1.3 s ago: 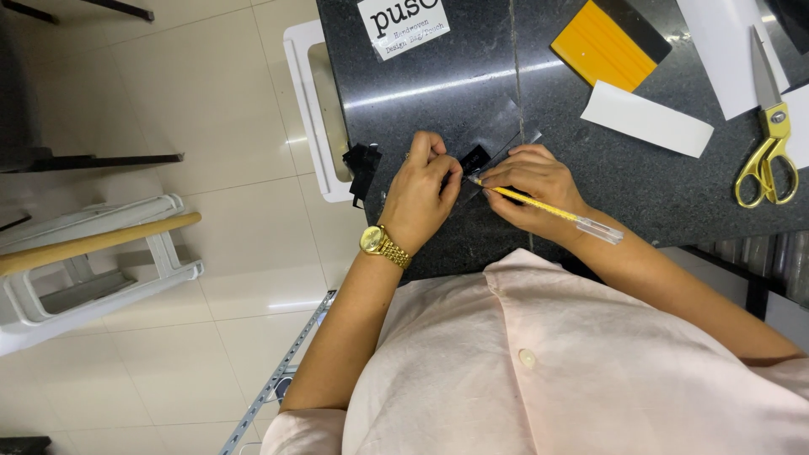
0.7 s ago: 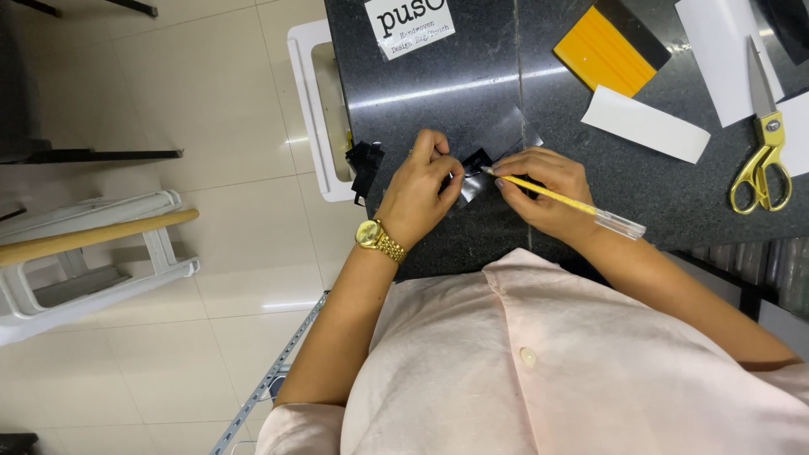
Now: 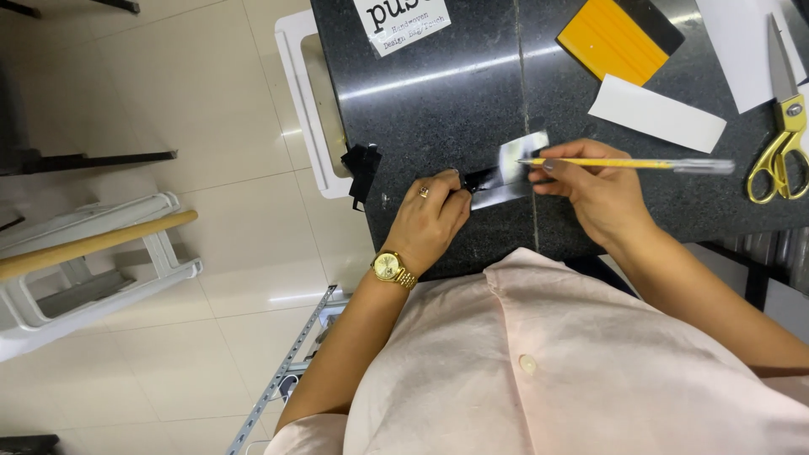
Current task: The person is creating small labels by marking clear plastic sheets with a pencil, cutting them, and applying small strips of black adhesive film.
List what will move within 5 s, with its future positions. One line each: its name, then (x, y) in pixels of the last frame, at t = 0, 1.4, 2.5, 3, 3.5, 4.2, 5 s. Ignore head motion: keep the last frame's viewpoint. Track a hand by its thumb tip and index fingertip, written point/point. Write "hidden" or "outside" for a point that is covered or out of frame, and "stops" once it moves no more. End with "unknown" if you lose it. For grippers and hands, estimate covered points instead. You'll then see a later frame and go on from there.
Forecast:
yellow pen-style craft knife: (626, 163) (557, 165) (557, 163) (566, 141) (638, 79) (608, 167) (605, 176)
clear plastic sheet with black film strip: (497, 174) (479, 189) (480, 188) (484, 182) (503, 165) (496, 156) (504, 114)
left hand: (469, 197)/(465, 195) (465, 205)/(461, 205) (468, 205)/(464, 205) (466, 190)/(463, 190) (478, 176)/(478, 181) (479, 161)/(490, 154) (470, 130)/(480, 132)
right hand: (542, 166)/(542, 156) (492, 188)/(490, 186) (490, 188)/(489, 187) (496, 182)/(495, 171) (625, 45)/(591, 39) (520, 163)/(558, 128) (530, 148)/(582, 122)

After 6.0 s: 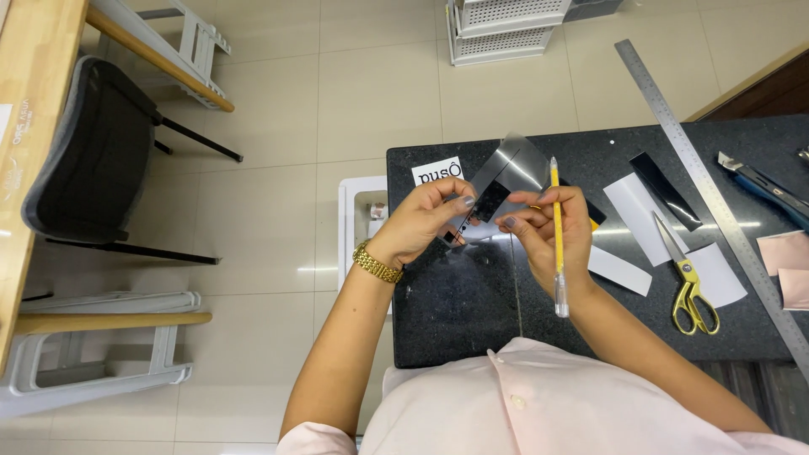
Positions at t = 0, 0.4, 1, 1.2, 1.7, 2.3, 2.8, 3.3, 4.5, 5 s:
yellow pen-style craft knife: (557, 236) (559, 238) (562, 237) (561, 237) (564, 237) (567, 239) (565, 244) (551, 237) (542, 283) (525, 273)
clear plastic sheet with black film strip: (496, 193) (496, 198) (498, 195) (498, 194) (497, 192) (495, 193) (496, 194) (501, 190) (502, 259) (503, 257)
left hand: (473, 200)/(477, 205) (473, 202)/(477, 207) (472, 205)/(475, 210) (471, 204)/(473, 211) (469, 206)/(471, 211) (467, 209)/(469, 211) (466, 207)/(468, 211) (474, 215)/(477, 214) (483, 284)/(476, 271) (440, 264)/(425, 260)
right hand: (509, 218)/(541, 201) (510, 221)/(542, 202) (513, 219)/(547, 201) (511, 218)/(546, 199) (509, 217)/(543, 197) (507, 219)/(544, 200) (507, 221)/(544, 203) (500, 226)/(532, 201) (513, 275)/(539, 262) (508, 279)/(525, 267)

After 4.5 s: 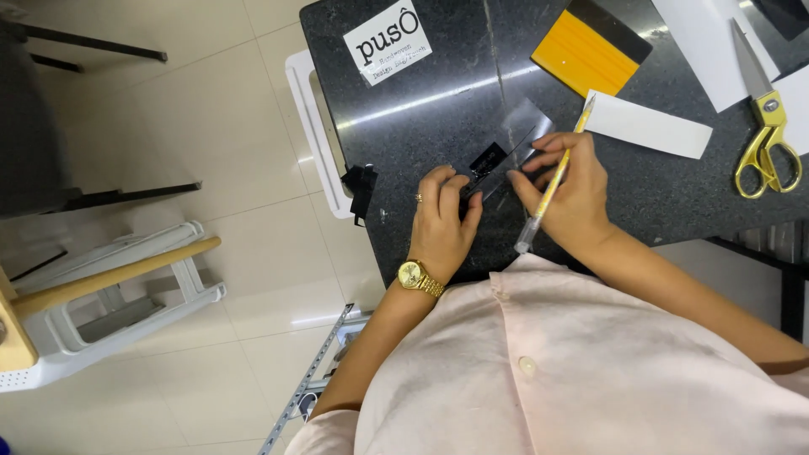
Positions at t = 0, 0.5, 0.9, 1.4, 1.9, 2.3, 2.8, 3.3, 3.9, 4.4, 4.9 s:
yellow pen-style craft knife: (556, 177) (532, 163) (532, 170) (633, 196) (578, 228) (571, 228) stops
left hand: (477, 192)/(465, 179) (415, 179)/(394, 180) (482, 196)/(489, 160) (510, 192)/(486, 156) (513, 191)/(489, 152) stops
right hand: (516, 172)/(551, 148) (510, 174)/(532, 157) (513, 172)/(528, 159) (601, 154)/(554, 163) (535, 185)/(533, 188) (525, 184)/(529, 193) (526, 185)/(528, 194) stops

